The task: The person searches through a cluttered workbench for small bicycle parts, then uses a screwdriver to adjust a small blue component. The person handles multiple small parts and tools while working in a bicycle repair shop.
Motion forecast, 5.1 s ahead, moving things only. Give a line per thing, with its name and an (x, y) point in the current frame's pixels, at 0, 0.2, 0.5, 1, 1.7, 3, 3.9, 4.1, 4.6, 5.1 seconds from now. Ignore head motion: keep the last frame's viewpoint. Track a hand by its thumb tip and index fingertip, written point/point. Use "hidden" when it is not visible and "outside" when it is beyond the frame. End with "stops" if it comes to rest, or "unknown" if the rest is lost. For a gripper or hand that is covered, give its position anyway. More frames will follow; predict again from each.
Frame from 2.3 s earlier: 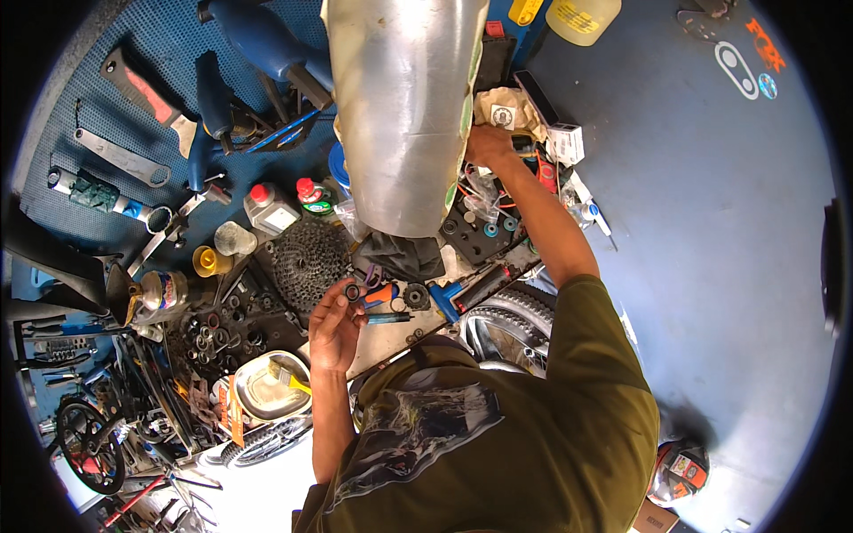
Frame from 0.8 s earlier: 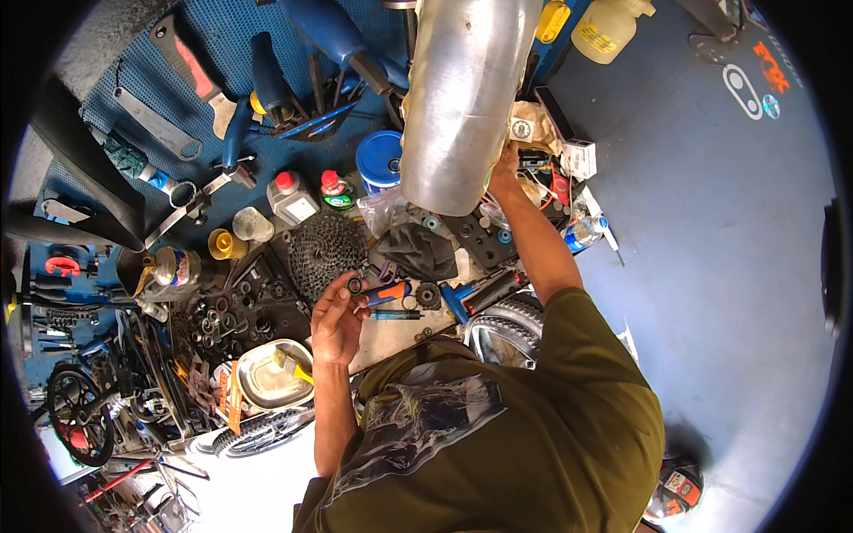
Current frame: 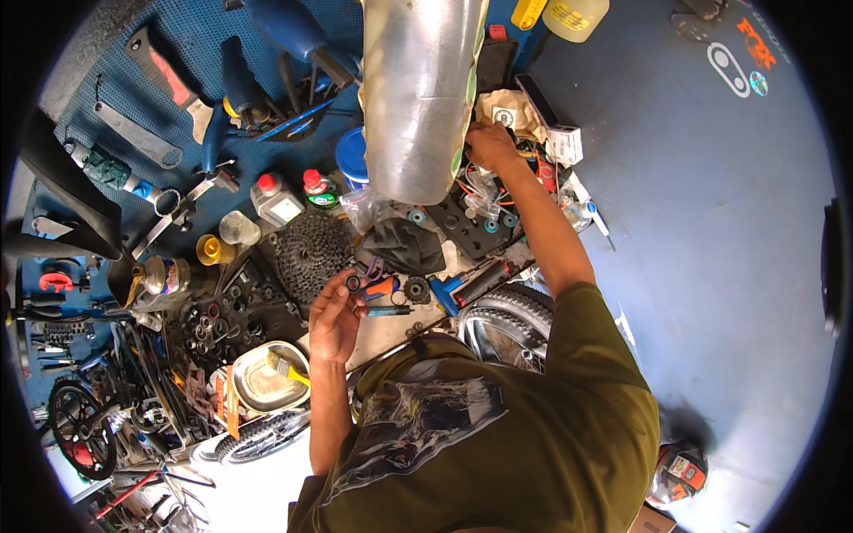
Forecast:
small black ring bearing: (353, 282) (352, 284) (359, 280) (376, 271) (370, 270) (358, 279) (361, 272) (354, 278) (346, 282) (355, 275)
blue bearing press adapter: hidden hidden (474, 144) (471, 176) (490, 228) (477, 241) stops
left hand: (341, 289)/(350, 271) (341, 291)/(349, 271) (347, 286)/(357, 268) (365, 275)/(376, 259) (358, 274)/(370, 258) (347, 286)/(355, 267) (349, 278)/(360, 261) (343, 283)/(353, 265) (334, 290)/(343, 270) (344, 282)/(353, 263)
right hand: (474, 156)/(460, 144) (465, 156)/(460, 145) (470, 151)/(472, 137) (458, 192)/(465, 162) (476, 242)/(489, 223) (488, 146)/(486, 130) (411, 239)/(422, 226) (415, 211)/(423, 202) (492, 143)/(495, 136) (501, 139)/(493, 134)

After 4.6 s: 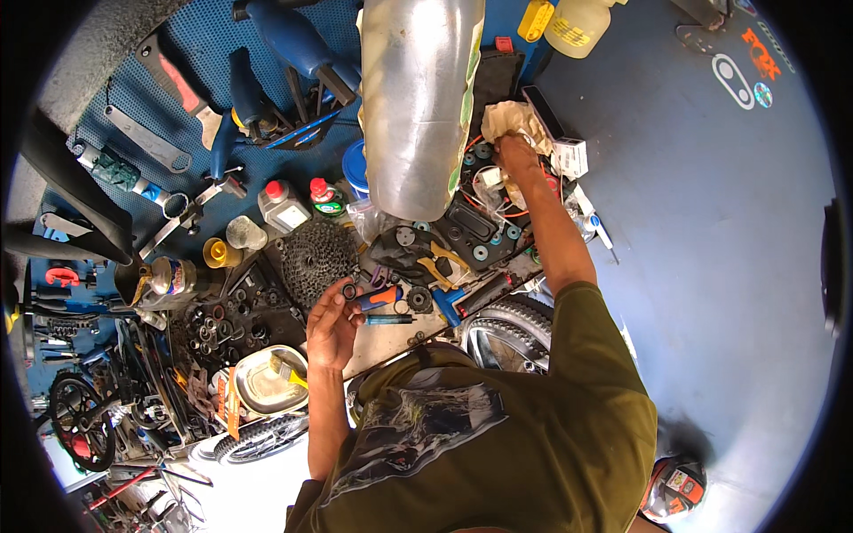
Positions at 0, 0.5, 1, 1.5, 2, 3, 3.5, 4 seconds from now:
small black ring bearing: (349, 290) (359, 283) (370, 283) (371, 283) hidden hidden hidden hidden
blue bearing press adapter: hidden (494, 149) (470, 179) (466, 185) (467, 216) (371, 291) (353, 283) (389, 262)
left hand: (338, 297)/(347, 278) (347, 290)/(357, 272) (359, 288)/(369, 271) (359, 289)/(369, 271) (357, 286)/(367, 284) (360, 297)/(369, 289) (342, 293)/(350, 282) (381, 268)/(384, 258)
right hand: (498, 155)/(500, 148) (506, 151)/(498, 147) (472, 193)/(473, 164) (467, 200)/(468, 174) (459, 227)/(466, 209) (484, 175)/(489, 160) (398, 272)/(401, 262) (417, 247)/(421, 246)

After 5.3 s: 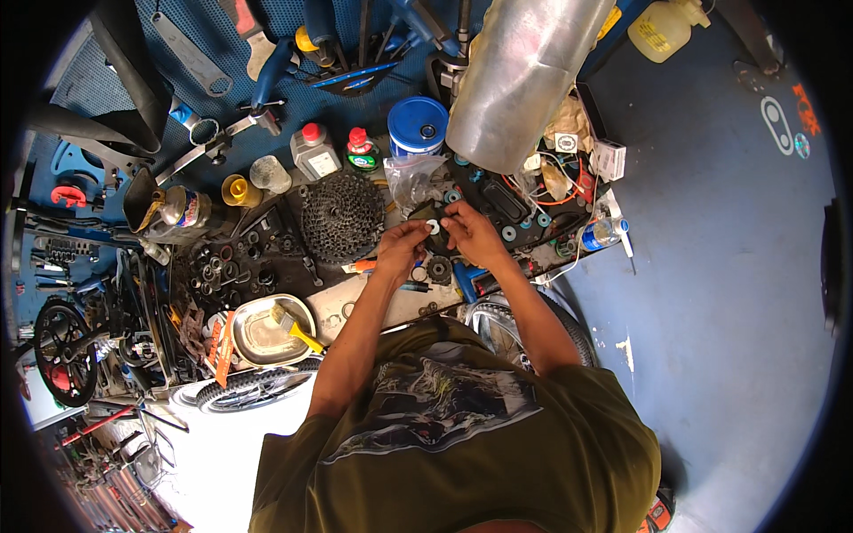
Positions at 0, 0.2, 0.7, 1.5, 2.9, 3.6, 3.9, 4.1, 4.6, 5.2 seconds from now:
blue bearing press adapter: (432, 227) (413, 219) (406, 222) (388, 242) (404, 238) (403, 229) (396, 212) (392, 216) (368, 222) (283, 300)
threaded metal press rod: hidden hidden hidden hidden hidden (578, 137) (442, 255) (434, 274) (403, 258) (322, 323)
left hand: (427, 225)/(429, 223) (408, 223)/(410, 218) (379, 226)/(394, 217) (361, 239)/(370, 208) (401, 240)/(399, 228) (397, 228)/(395, 217) (395, 222)/(389, 207) (393, 228)/(387, 211) (372, 234)/(363, 219) (286, 310)/(282, 298)
right hand: (445, 221)/(449, 213) (450, 217)/(456, 193) (409, 234)/(402, 209) (394, 259)/(387, 231) (504, 176)/(505, 158) (588, 132)/(590, 119) (444, 262)/(432, 240) (425, 266)/(413, 247) (400, 262)/(402, 238) (327, 327)/(313, 312)

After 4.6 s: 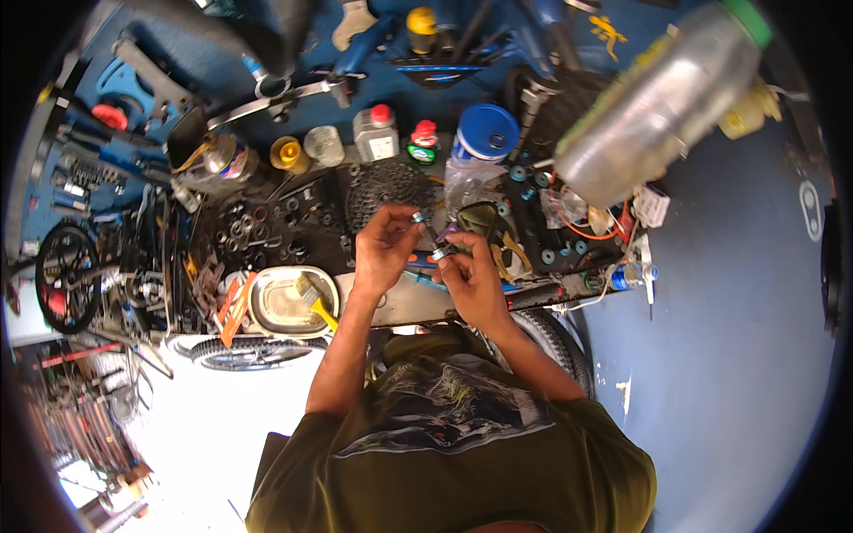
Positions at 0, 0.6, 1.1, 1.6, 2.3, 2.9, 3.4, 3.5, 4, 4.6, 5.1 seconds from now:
blue bearing press adapter: (418, 217) (318, 276) (252, 438) (245, 505) hidden hidden hidden hidden outside outside outside
threaded metal press rod: (446, 260) (356, 308) (283, 459) (274, 513) (277, 529) (275, 531) (268, 530) outside (302, 509) (298, 532) outside
left hand: (420, 229)/(414, 213) (319, 287)/(317, 274) (247, 443)/(248, 442) (241, 510)/(242, 504) (227, 528)/(241, 525) outside outside/(224, 521) outside/(227, 524) outside outside outside
right hand: (444, 263)/(450, 240) (360, 313)/(348, 295) (290, 463)/(274, 452) (282, 516)/(265, 510) outside/(272, 512) (302, 519)/(312, 512) outside/(289, 524) outside/(291, 528) (331, 519)/(328, 509) outside outside

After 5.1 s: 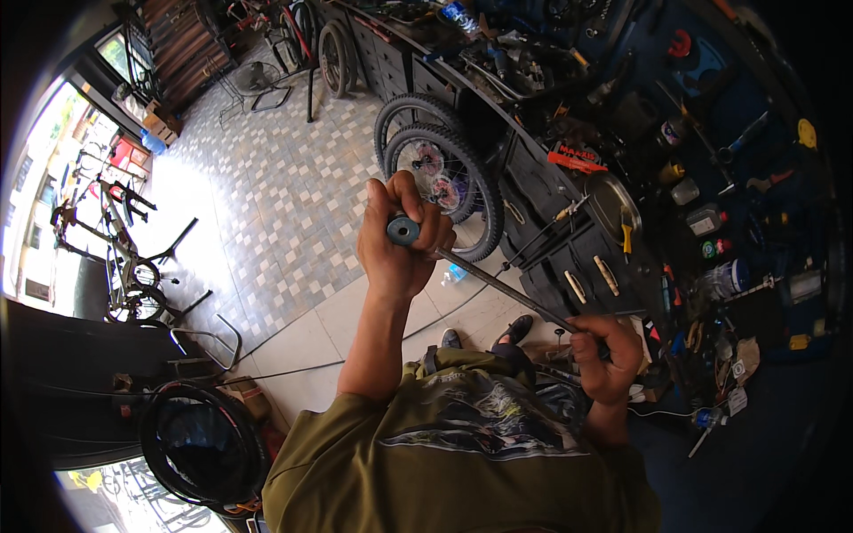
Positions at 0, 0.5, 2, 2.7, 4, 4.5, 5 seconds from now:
threaded metal press rod: (513, 293) (509, 289) (505, 276) (547, 271) (678, 270) (687, 284) (681, 294)
left hand: (364, 181)/(408, 213) (378, 178)/(416, 210) (433, 185)/(436, 209) (503, 197)/(494, 223) (673, 216)/(661, 219) (680, 253)/(672, 253) (665, 284)/(675, 273)
right hand: (573, 337)/(574, 322) (566, 335)/(570, 318) (545, 327)/(538, 302) (557, 315)/(558, 278) (669, 304)/(669, 284) (683, 306)/(678, 308) (682, 314)/(677, 324)

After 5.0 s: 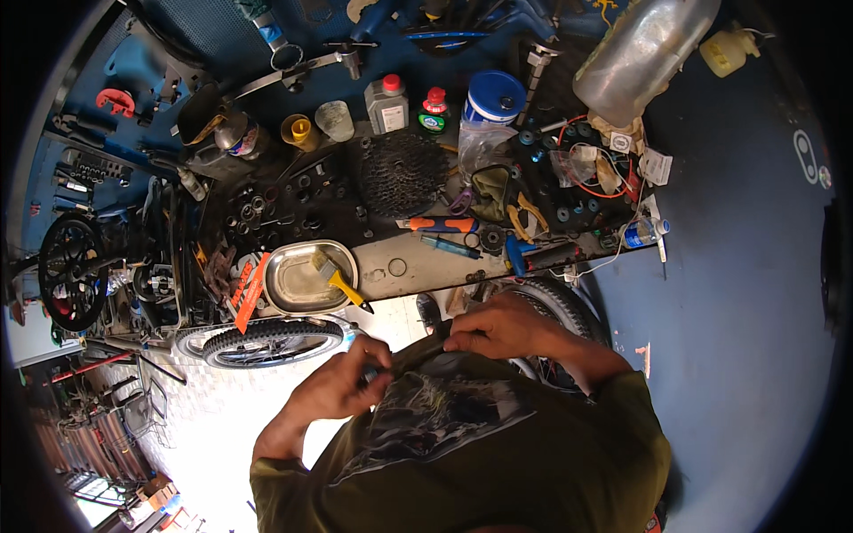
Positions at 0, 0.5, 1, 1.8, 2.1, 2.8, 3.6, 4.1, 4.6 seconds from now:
blue bearing press adapter: hidden hidden hidden (370, 289) (353, 292) (343, 326) (449, 301) (502, 267) (498, 264)
threaded metal press rod: (420, 349) (406, 324) (403, 323) (547, 165) (556, 194) stops
orange and blue handled tool: (440, 224) (440, 224) (440, 224) (440, 224) (440, 224) (402, 286) (471, 305) (527, 274) (523, 277)
left hand: (389, 378)/(383, 356) (358, 316)/(353, 312) (307, 293)/(305, 298) (380, 295)/(379, 273) (358, 299)/(349, 274) (339, 334)/(343, 314) (440, 302)/(446, 297) (453, 244)/(450, 234) (482, 112)/(478, 87)
right hand: (450, 347)/(464, 339) (438, 329)/(454, 330) (437, 325)/(452, 324) (566, 191)/(570, 186) (489, 210)/(490, 197) (387, 307)/(380, 289) (451, 316)/(455, 290) (494, 282)/(504, 259) (492, 280)/(505, 258)

